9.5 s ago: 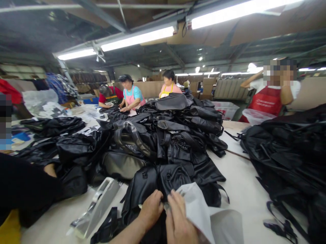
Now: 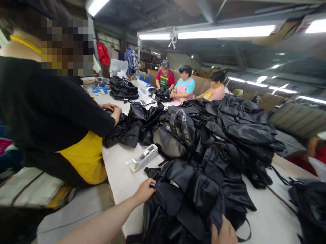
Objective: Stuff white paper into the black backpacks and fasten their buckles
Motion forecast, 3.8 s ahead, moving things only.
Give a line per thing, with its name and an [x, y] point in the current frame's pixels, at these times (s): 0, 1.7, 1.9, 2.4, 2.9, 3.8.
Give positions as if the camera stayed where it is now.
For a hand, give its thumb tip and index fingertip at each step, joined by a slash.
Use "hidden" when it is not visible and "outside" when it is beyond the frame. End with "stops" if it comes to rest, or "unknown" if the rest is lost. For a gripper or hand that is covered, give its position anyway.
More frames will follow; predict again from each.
black backpack with buckled pockets: [184, 205] [191, 194] [194, 189] [194, 186] [193, 187] [198, 191]
left hand: [153, 189]/[156, 185] [180, 178]/[179, 181] [181, 179]/[179, 183] [181, 163]/[180, 165] [185, 162]/[182, 163] [186, 166]/[182, 170]

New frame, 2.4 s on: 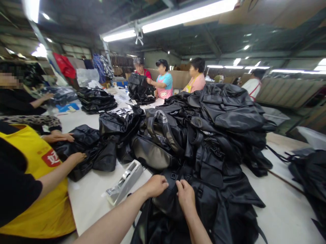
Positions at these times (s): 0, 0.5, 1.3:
black backpack with buckled pockets: [188, 212] [189, 211] [194, 219]
left hand: [168, 182]/[167, 185] [173, 176]/[171, 177] [173, 186]/[170, 191]
right hand: [177, 180]/[178, 188] [176, 184]/[175, 184] [169, 227]/[169, 228]

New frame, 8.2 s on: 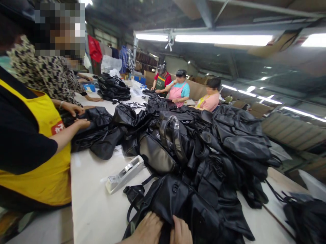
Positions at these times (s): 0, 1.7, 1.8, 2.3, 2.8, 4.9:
black backpack with buckled pockets: [181, 213] [180, 226] [182, 225] [186, 226] [189, 224] [187, 222]
left hand: [158, 233]/[167, 225] [155, 207]/[160, 204] [161, 206]/[165, 204] [177, 184]/[173, 189] [179, 182]/[175, 187] [180, 187]/[176, 191]

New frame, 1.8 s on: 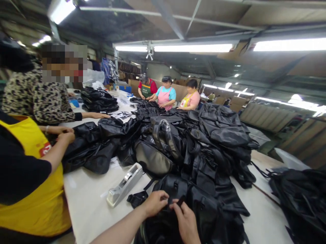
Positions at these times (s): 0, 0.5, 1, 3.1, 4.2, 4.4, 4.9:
black backpack with buckled pockets: [186, 213] [190, 214] [192, 212] [190, 210] [190, 208] stops
left hand: [164, 202]/[168, 200] [176, 180]/[173, 185] [178, 177]/[175, 183] [179, 182]/[177, 187] [178, 183]/[175, 186] [177, 182]/[175, 185] [177, 183]/[177, 185]
right hand: [174, 205]/[171, 204] [179, 195]/[177, 204] [177, 188]/[174, 193] [176, 199]/[172, 195] [175, 196]/[171, 192] [177, 194]/[173, 191] [180, 180]/[179, 180]

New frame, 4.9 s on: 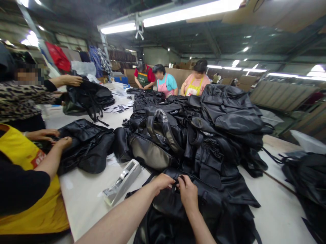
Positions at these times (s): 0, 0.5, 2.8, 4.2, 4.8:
black backpack with buckled pockets: [190, 210] [187, 209] [187, 235] outside outside
left hand: [176, 182]/[176, 185] [175, 187]/[173, 190] [159, 193]/[161, 191] [196, 243]/[196, 237] [202, 206]/[200, 210]
right hand: [179, 180]/[178, 178] [181, 178]/[178, 182] outside outside [205, 225]/[198, 225]

